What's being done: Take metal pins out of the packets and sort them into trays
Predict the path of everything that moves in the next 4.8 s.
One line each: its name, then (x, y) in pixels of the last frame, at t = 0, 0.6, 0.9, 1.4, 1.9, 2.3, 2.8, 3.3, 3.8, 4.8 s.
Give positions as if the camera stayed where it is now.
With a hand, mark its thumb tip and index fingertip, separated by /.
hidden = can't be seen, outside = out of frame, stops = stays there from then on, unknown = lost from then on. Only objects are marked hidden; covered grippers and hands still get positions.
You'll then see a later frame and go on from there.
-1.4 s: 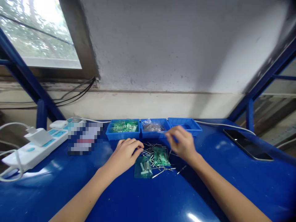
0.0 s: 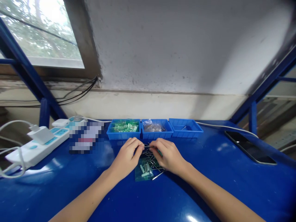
dark green translucent packet: (144, 171) (144, 171) (144, 171) (144, 171) (144, 171) (144, 170) (150, 158) (148, 144) (147, 140) (116, 127)
thin metal pin: hidden hidden (141, 151) (147, 148) (149, 148) hidden hidden hidden hidden hidden
left hand: (142, 145)/(143, 152) (142, 149)/(142, 149) (137, 148)/(137, 152) (142, 146)/(145, 147) (145, 147)/(145, 154) (144, 170)/(143, 162) (143, 155)/(148, 162) (145, 143)/(146, 148) (145, 150)/(148, 148) (118, 128)/(118, 132)
right hand: (151, 149)/(149, 148) (172, 129)/(176, 121) (155, 144)/(154, 136) (151, 150)/(149, 150) (152, 150)/(150, 149) (185, 124)/(188, 120) (150, 148)/(146, 145) (158, 149)/(153, 152) (154, 146)/(149, 147) (157, 155)/(151, 148)

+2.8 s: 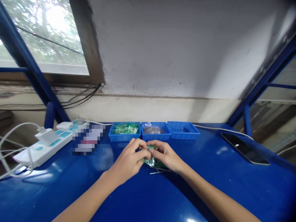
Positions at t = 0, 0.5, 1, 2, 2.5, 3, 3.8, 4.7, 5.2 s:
dark green translucent packet: (150, 157) (148, 145) (147, 141) (118, 129) hidden hidden hidden hidden hidden
bright green packet: hidden hidden hidden (160, 153) (158, 145) (147, 142) (124, 127) (130, 126) (124, 127)
left hand: (143, 154)/(148, 161) (145, 143)/(146, 149) (145, 150)/(148, 148) (120, 131)/(119, 134) (139, 142)/(144, 147) (139, 147)/(141, 150) (121, 130)/(123, 130) (123, 130)/(125, 134) (142, 145)/(143, 148)
right hand: (149, 148)/(146, 145) (157, 149)/(153, 152) (153, 147)/(149, 147) (156, 155)/(151, 149) (159, 148)/(158, 150) (154, 143)/(152, 151) (157, 149)/(149, 145) (157, 144)/(152, 141) (158, 144)/(154, 142)

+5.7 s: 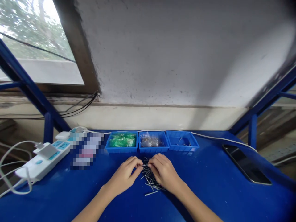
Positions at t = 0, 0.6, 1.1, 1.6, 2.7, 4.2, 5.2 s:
thin metal pin: (145, 165) (159, 149) hidden hidden hidden hidden hidden
thin metal pin: hidden hidden hidden hidden hidden (148, 164) (181, 141)
left hand: (141, 166)/(143, 168) (143, 161)/(145, 161) (141, 162)/(142, 168) (143, 164)/(145, 167) (141, 163)/(142, 170) (142, 161)/(144, 166) (148, 165)/(150, 163)
right hand: (151, 165)/(149, 167) (167, 151)/(166, 152) (156, 161)/(154, 156) (150, 166)/(150, 165) (149, 167)/(148, 168) (153, 165)/(151, 162) (178, 144)/(182, 138)

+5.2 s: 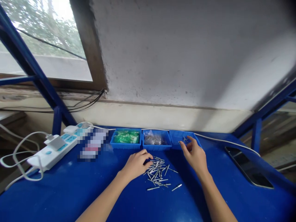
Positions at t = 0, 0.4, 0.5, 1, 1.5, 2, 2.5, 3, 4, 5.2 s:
thin metal pin: hidden hidden hidden hidden hidden hidden hidden (152, 159) (151, 159) (182, 138)
left hand: (151, 161)/(153, 160) (146, 157)/(148, 161) (146, 158)/(148, 161) (151, 164)/(150, 160) (147, 158)/(148, 160) (146, 157)/(148, 161) (145, 158)/(146, 163) (148, 160)/(149, 162) (147, 158)/(148, 162) (147, 163)/(149, 163)
right hand: (181, 143)/(185, 137) (156, 160)/(154, 152) (153, 164)/(150, 156) (154, 167)/(152, 169) (159, 159)/(158, 164) (160, 159)/(159, 160) (163, 156)/(162, 151) (154, 160)/(154, 161) (154, 160)/(153, 159) (185, 140)/(190, 137)

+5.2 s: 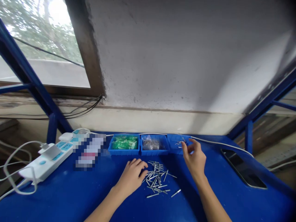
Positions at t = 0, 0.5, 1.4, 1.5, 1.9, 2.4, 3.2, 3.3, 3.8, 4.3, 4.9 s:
thin metal pin: hidden (147, 166) (150, 165) (153, 160) hidden hidden hidden hidden hidden hidden hidden
thin metal pin: hidden hidden hidden hidden (147, 172) (147, 165) (181, 143) hidden hidden hidden hidden
thin metal pin: hidden hidden hidden hidden hidden hidden hidden (143, 173) (147, 169) (147, 165) hidden
left hand: (146, 170)/(148, 170) (142, 163)/(144, 167) (146, 164)/(146, 171) (147, 168)/(147, 172) (142, 170)/(145, 174) (145, 166)/(146, 166) (144, 175)/(146, 173) (140, 173)/(144, 174) (144, 166)/(146, 164) (143, 164)/(144, 165) (146, 175)/(149, 179)
right hand: (183, 145)/(187, 142) (152, 166)/(151, 163) (154, 166)/(152, 167) (161, 158)/(160, 160) (176, 150)/(176, 145) (153, 166)/(152, 167) (183, 146)/(186, 140) (183, 146)/(186, 141) (152, 170)/(149, 169) (153, 166)/(151, 168) (173, 152)/(173, 152)

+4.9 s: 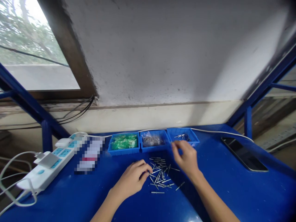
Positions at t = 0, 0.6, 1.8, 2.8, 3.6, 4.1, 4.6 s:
thin metal pin: (152, 173) (147, 165) (181, 135) hidden hidden hidden hidden
left hand: (147, 172)/(151, 176) (142, 161)/(143, 167) (149, 174)/(150, 176) (141, 162)/(143, 167) (143, 163)/(143, 170) (143, 161)/(142, 170) (145, 163)/(147, 163)
right hand: (173, 146)/(173, 146) (151, 167)/(150, 165) (180, 141)/(183, 135) (155, 171)/(153, 171) (156, 170)/(154, 175) (152, 172)/(151, 175) (157, 162)/(157, 170)

